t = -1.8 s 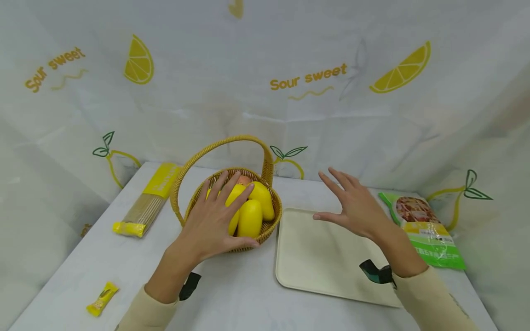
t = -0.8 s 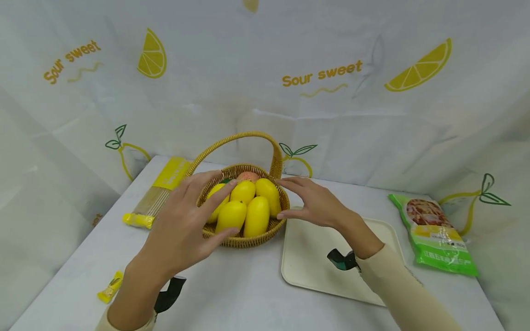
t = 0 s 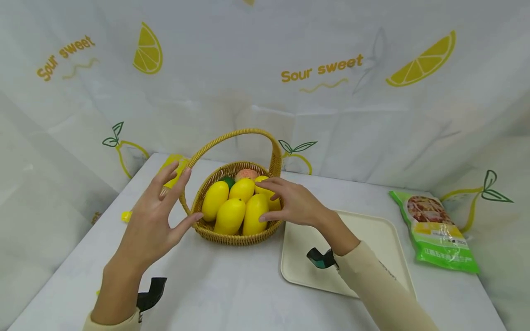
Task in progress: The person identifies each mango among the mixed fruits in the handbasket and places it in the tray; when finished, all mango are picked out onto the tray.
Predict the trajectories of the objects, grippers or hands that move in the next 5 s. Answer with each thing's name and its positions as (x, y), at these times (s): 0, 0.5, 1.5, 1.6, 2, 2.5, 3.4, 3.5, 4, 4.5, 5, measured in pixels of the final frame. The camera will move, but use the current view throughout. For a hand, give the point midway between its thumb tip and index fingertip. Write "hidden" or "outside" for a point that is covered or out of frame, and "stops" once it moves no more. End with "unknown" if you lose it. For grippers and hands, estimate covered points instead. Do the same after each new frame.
yellow mango: (255, 214) (255, 214) (255, 215) (255, 215) (256, 211) (261, 205) (273, 195) (275, 193) (294, 185) (315, 184) (322, 192)
left hand: (200, 193) (192, 200) stops
right hand: (263, 202) (260, 206) (260, 210) (261, 210) (264, 206) (269, 200) (282, 190) (285, 187) (306, 181) (328, 179) (329, 188)

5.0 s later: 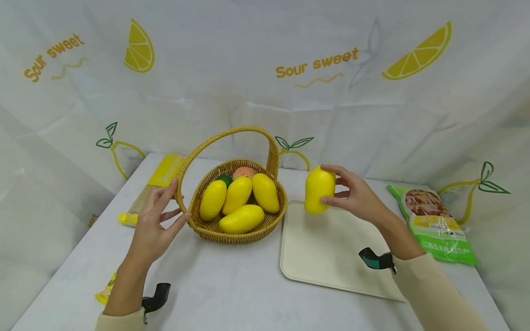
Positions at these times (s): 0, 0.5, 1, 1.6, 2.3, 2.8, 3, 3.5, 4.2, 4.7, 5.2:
yellow mango: (320, 189) (311, 208) (305, 219) stops
right hand: (327, 185) (317, 199) (311, 210) (311, 212) (313, 212) (311, 211) (310, 211) (308, 208) (306, 192) (303, 186) (290, 184)

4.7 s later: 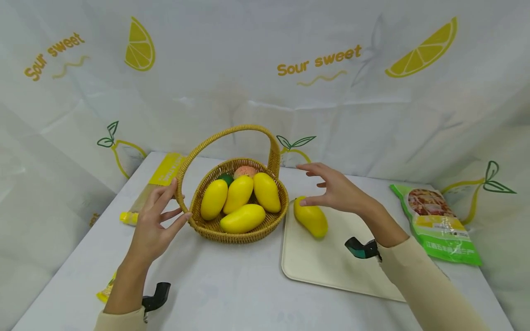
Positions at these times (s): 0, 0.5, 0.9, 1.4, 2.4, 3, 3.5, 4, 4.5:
right hand: (305, 186) (292, 184) (275, 190) (260, 198) (249, 206) (248, 212) (250, 216) stops

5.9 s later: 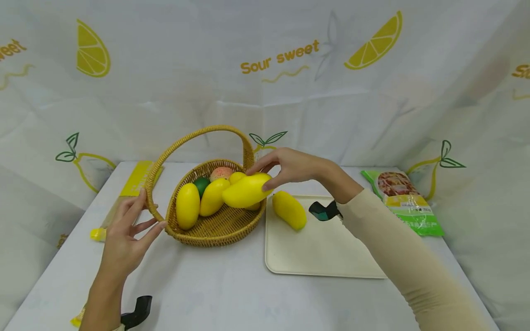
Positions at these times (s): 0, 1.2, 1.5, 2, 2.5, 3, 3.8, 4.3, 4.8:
yellow mango: (247, 190) (307, 174) (316, 178) (317, 186) (317, 199) (313, 206) (310, 210) (311, 210) (311, 215)
right hand: (261, 183) (317, 161) (324, 164) (326, 175) (323, 189) (317, 194) (315, 199) (316, 198) (317, 194)

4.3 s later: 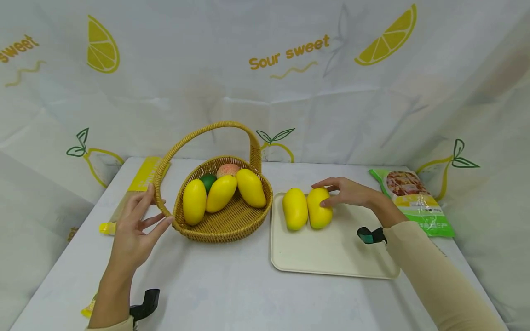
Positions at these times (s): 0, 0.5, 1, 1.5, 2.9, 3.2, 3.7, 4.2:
right hand: (323, 196) (324, 192) (322, 184) (306, 176) (256, 176) (253, 176) (248, 179) (247, 184)

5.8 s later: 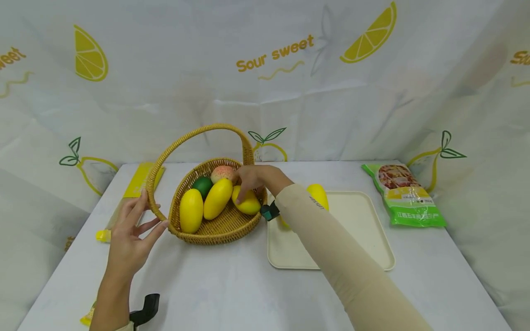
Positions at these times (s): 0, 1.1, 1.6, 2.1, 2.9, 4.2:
yellow mango: (246, 200) (245, 200) (243, 199) (243, 193) (272, 182) (343, 179)
right hand: (238, 194) (239, 194) (236, 193) (238, 185) (270, 175) (345, 173)

